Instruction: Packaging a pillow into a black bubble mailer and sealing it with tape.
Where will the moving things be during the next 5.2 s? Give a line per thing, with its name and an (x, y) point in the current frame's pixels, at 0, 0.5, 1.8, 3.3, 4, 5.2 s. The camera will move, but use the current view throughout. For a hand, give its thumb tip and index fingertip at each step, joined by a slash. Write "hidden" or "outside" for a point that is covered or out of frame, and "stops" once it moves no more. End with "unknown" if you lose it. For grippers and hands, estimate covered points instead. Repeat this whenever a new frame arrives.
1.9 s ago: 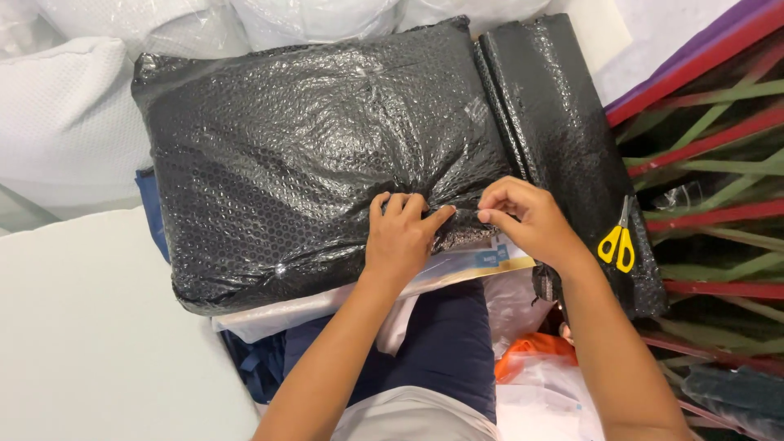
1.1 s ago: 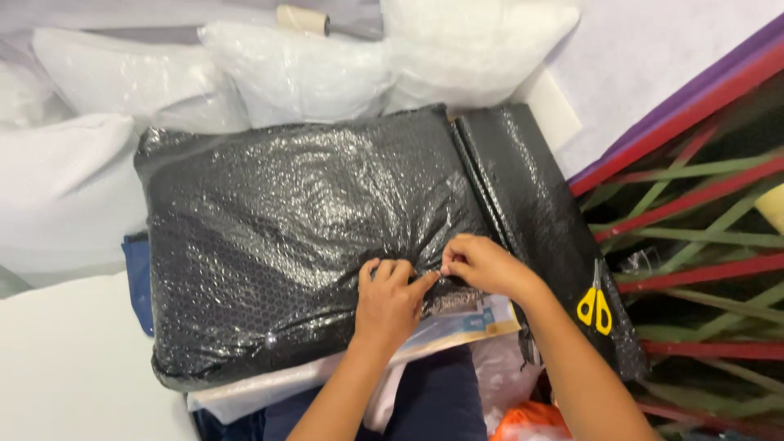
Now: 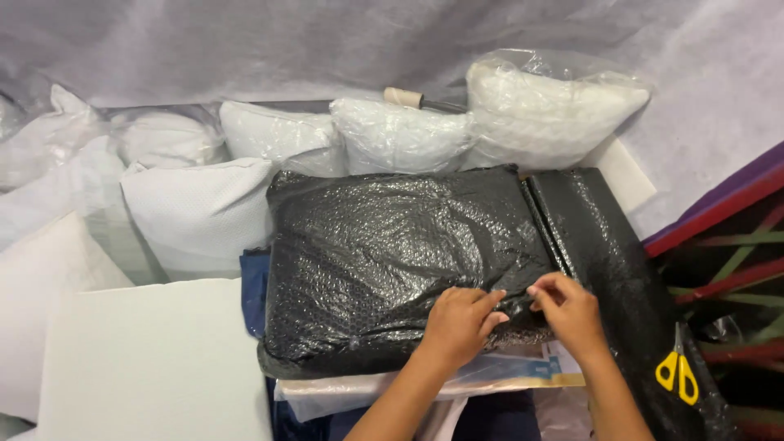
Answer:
pillow in black bubble mailer: (404, 267) (405, 272) (358, 306) (396, 305) (412, 309) (384, 306)
left hand: (506, 316)/(503, 291) (302, 322)/(286, 298) (260, 322)/(228, 321) (325, 258)/(313, 209) (284, 291)/(268, 256) (227, 326)/(211, 294)
right hand: (533, 291)/(534, 292) (534, 301)/(551, 292) (448, 243)/(456, 249) (471, 382)/(498, 361) (499, 356)/(502, 376) (540, 288)/(549, 317)

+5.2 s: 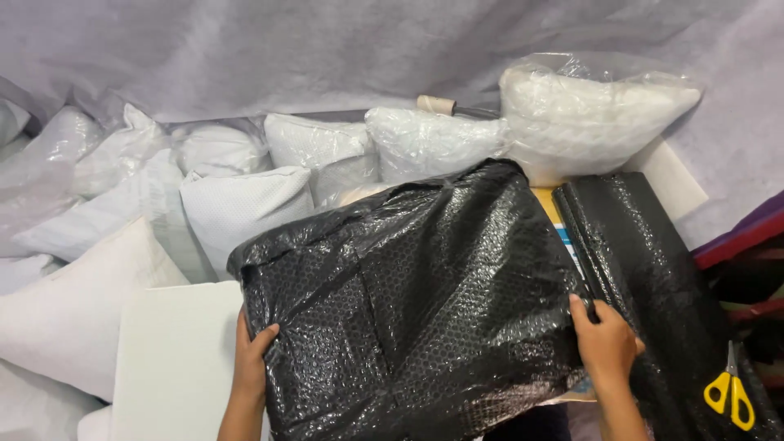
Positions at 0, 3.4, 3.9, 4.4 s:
pillow in black bubble mailer: (416, 312) (448, 304) (453, 305) (448, 295)
right hand: (575, 299)/(585, 329) (499, 311)/(510, 294) (506, 313)/(517, 295) (547, 327)/(563, 303)

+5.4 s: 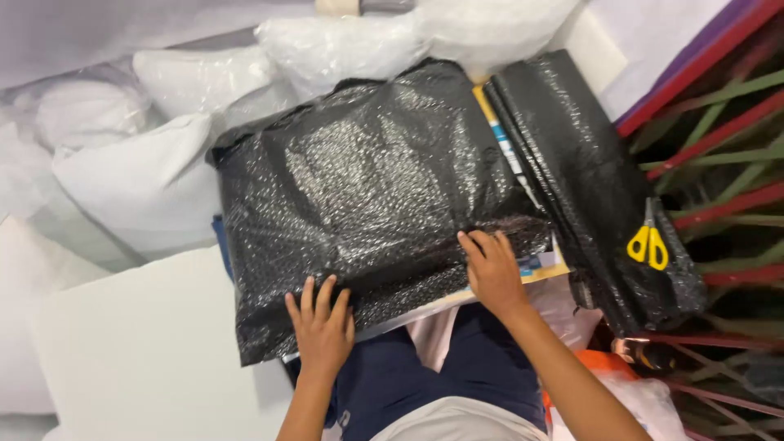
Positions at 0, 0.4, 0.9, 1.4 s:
pillow in black bubble mailer: (374, 208) (369, 200) (431, 157) (431, 157)
yellow-handled scissors: (648, 238) (666, 232) (655, 234) (713, 264)
left hand: (348, 308)/(348, 291) (381, 290)/(384, 281) (585, 216)/(590, 205) (681, 191)/(677, 179)
right hand: (472, 259)/(461, 238) (634, 253)/(650, 248) (642, 258)/(658, 256) (671, 268)/(719, 267)

